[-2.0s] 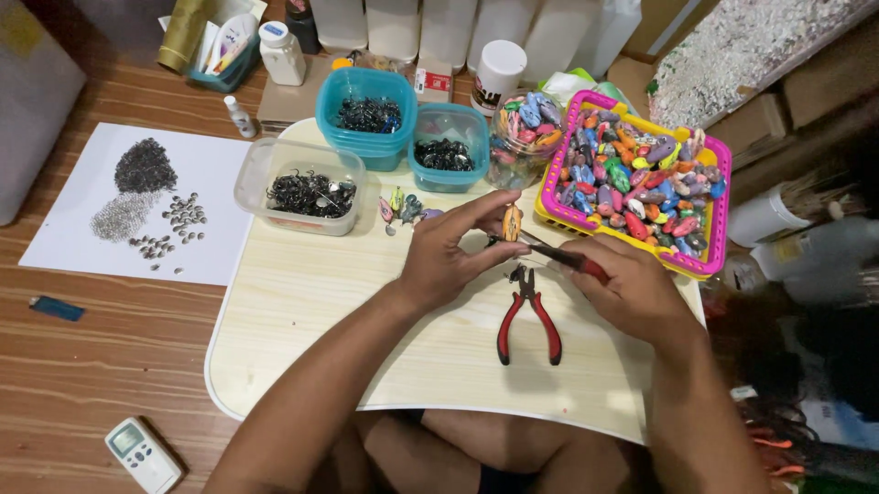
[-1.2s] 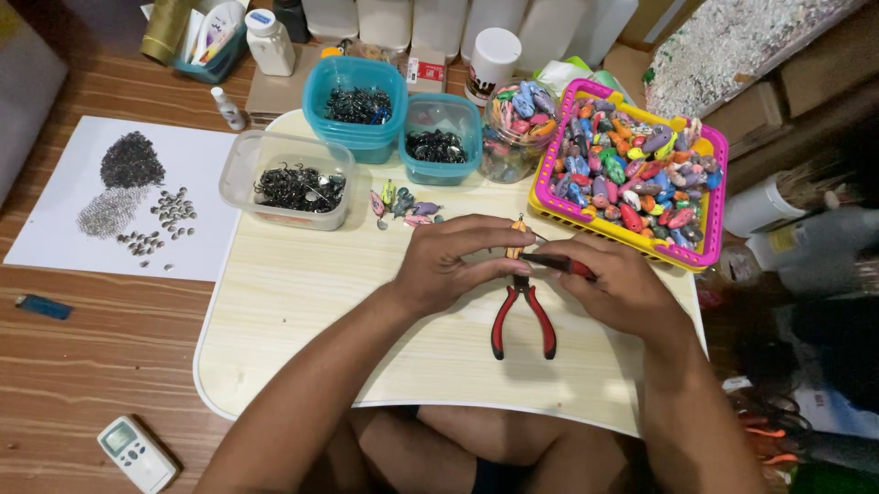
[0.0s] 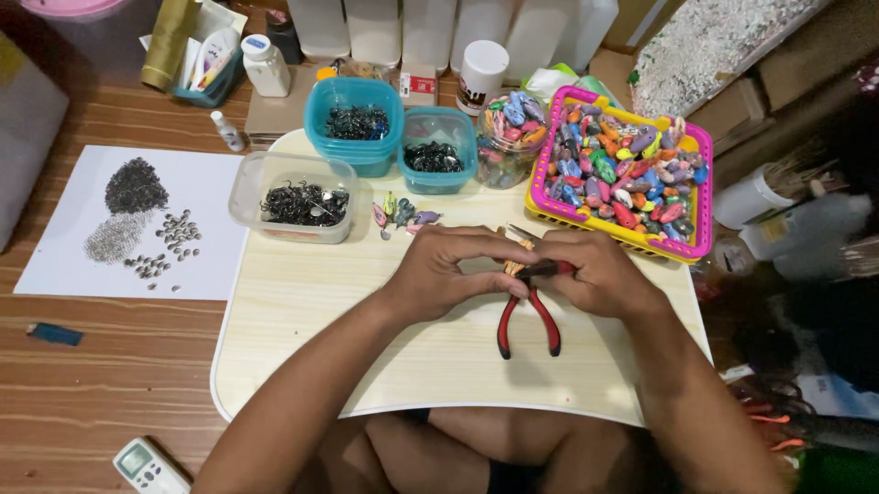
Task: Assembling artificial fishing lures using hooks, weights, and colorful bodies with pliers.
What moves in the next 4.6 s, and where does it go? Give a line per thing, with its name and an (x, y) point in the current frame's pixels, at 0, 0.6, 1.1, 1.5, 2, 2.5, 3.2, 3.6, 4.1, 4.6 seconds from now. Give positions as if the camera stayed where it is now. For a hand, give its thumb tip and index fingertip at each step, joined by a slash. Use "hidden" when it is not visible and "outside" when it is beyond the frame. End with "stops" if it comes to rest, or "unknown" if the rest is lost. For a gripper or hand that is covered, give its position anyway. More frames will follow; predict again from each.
orange fishing lure: (518, 261) (520, 283) (496, 233) (497, 236) (494, 244) (491, 241) (492, 242) (485, 227) (470, 191) (487, 206)
red-handled long-nose pliers: (552, 269) (547, 274) (550, 253) (558, 253) (550, 263) (544, 262) (546, 264) (537, 257) (513, 277) (505, 287)
left hand: (524, 290)/(531, 263) (519, 314)/(530, 290) (503, 256)/(513, 228) (506, 258)/(512, 229) (501, 269)/(500, 244) (506, 262)/(501, 241) (507, 261)/(501, 245) (499, 250)/(490, 235) (466, 198)/(475, 174) (483, 213)/(488, 185)
right hand: (545, 278)/(529, 272) (528, 296)/(561, 286) (562, 274)/(542, 246) (566, 275)/(542, 246) (565, 287)/(547, 257) (561, 280)/(542, 256) (550, 279)/(557, 269) (543, 261)/(549, 259) (530, 291)/(523, 270) (531, 306)/(522, 278)

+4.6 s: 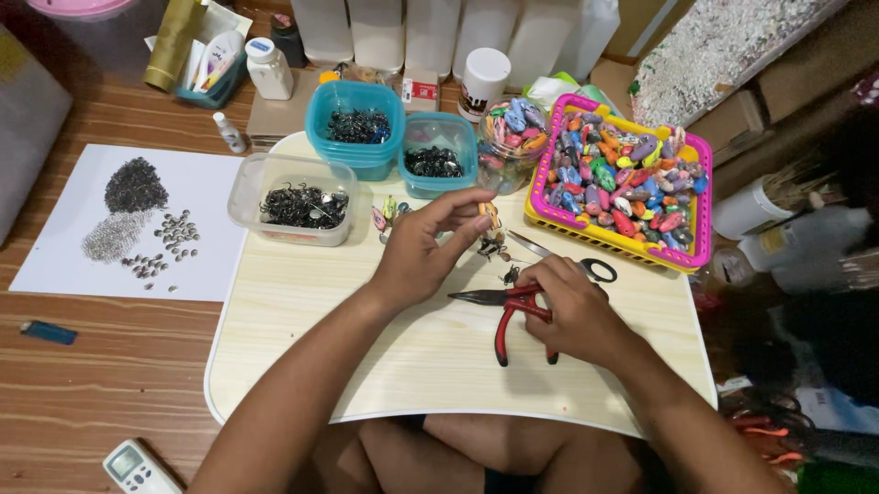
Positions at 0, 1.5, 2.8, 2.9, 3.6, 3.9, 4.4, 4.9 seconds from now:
orange fishing lure: (489, 215) (510, 249) (516, 247) (513, 248) (516, 241) (515, 242) (514, 247) (517, 250)
left hand: (485, 223)/(490, 195) (505, 253)/(517, 232) (522, 270)/(525, 231) (517, 266)/(523, 231) (507, 254)/(514, 225) (506, 253)/(513, 228) (508, 257)/(512, 232) (513, 260)/(515, 234)
right hand: (531, 316)/(523, 288) (521, 268)/(524, 243) (532, 254)/(533, 238) (533, 258)/(533, 241) (529, 253)/(528, 239) (533, 250)/(529, 241) (525, 257)/(528, 247) (524, 262)/(530, 249)

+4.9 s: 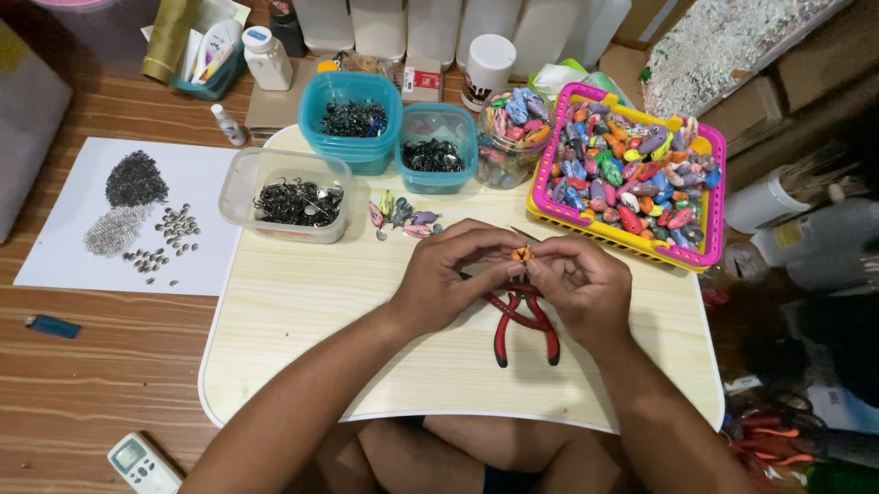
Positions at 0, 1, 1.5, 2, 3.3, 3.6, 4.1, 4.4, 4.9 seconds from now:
left hand: (516, 267)/(519, 239) (520, 270)/(526, 241) (518, 264)/(526, 236) (520, 272)/(527, 247) (515, 268)/(524, 242) (515, 268)/(522, 242) (515, 274)/(522, 247) (515, 275)/(521, 248) (501, 257)/(517, 224)
right hand: (529, 265)/(535, 251) (540, 262)/(537, 246) (535, 265)/(534, 243) (537, 271)/(540, 248) (537, 271)/(539, 246) (538, 271)/(540, 248) (531, 277)/(539, 253) (531, 279)/(538, 257) (529, 286)/(551, 268)

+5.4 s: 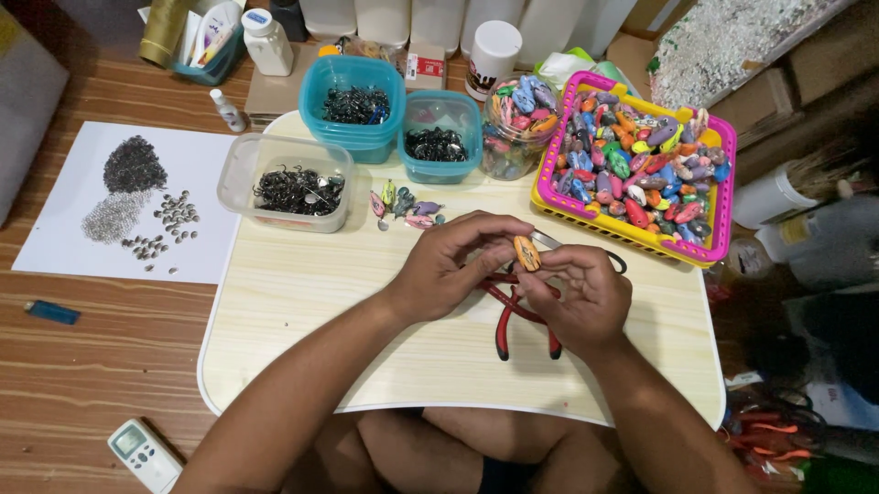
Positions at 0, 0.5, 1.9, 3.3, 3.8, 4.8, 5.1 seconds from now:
right hand: (526, 282)/(551, 258) (540, 270)/(554, 245) (532, 264)/(539, 245) (528, 264)/(548, 238) (524, 260)/(534, 241) (528, 263)/(528, 244) (522, 264)/(537, 232)

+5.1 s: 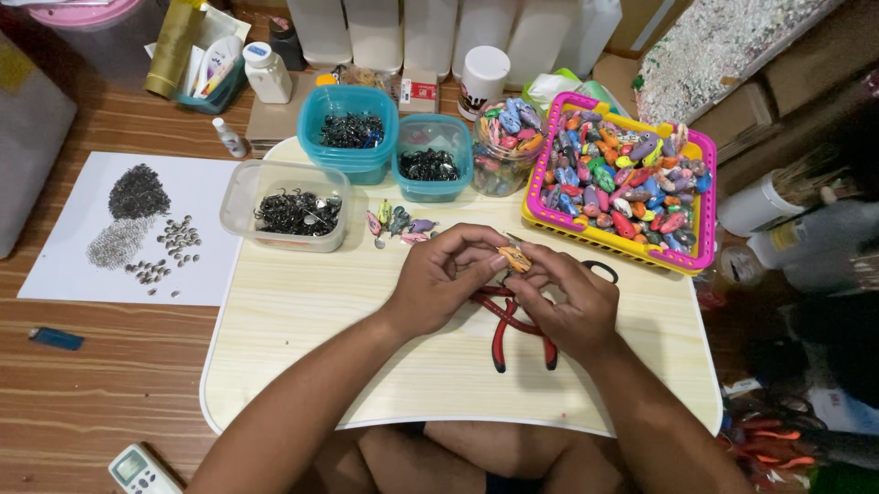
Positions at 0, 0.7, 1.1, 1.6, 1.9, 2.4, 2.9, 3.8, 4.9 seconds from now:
orange fishing lure: (514, 258) (514, 254) (516, 257) (516, 261) (514, 260) (513, 259) (513, 259) (473, 222) (429, 219)
left hand: (505, 264)/(507, 240) (498, 256)/(498, 216) (505, 264)/(506, 225) (501, 266)/(501, 216) (495, 260)/(505, 239) (495, 259)/(504, 239) (489, 253)/(503, 237) (486, 248)/(466, 186) (432, 237)/(428, 204)
right hand: (513, 276)/(525, 246) (524, 278)/(538, 257) (524, 276)/(542, 261) (513, 282)/(537, 271) (511, 281)/(535, 271) (512, 282)/(532, 267) (513, 282)/(534, 266) (512, 270)/(523, 255) (535, 265)/(532, 247)

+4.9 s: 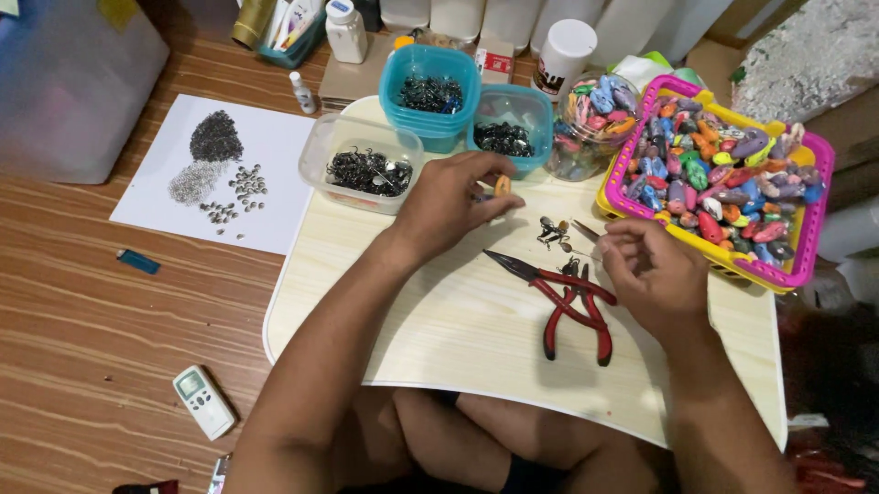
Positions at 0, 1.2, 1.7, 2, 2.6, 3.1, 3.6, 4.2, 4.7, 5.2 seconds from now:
orange fishing lure: (503, 187) (473, 172) stops
left hand: (509, 203)/(512, 169) (567, 233)/(561, 230) (565, 230)/(561, 228) (567, 216)/(559, 218) (576, 208)/(568, 209) (575, 213)/(567, 211) (581, 216)/(578, 212) (579, 208)/(580, 201) (587, 206)/(597, 200) (548, 209)/(545, 180)
right hand: (608, 249)/(609, 230) (592, 258)/(591, 253) (585, 251)/(588, 248) (591, 244)/(600, 243) (625, 216)/(626, 215) (609, 219)/(607, 216) (609, 207)/(597, 193) (580, 219)/(584, 205) (590, 217)/(595, 216) (612, 221)/(602, 197)

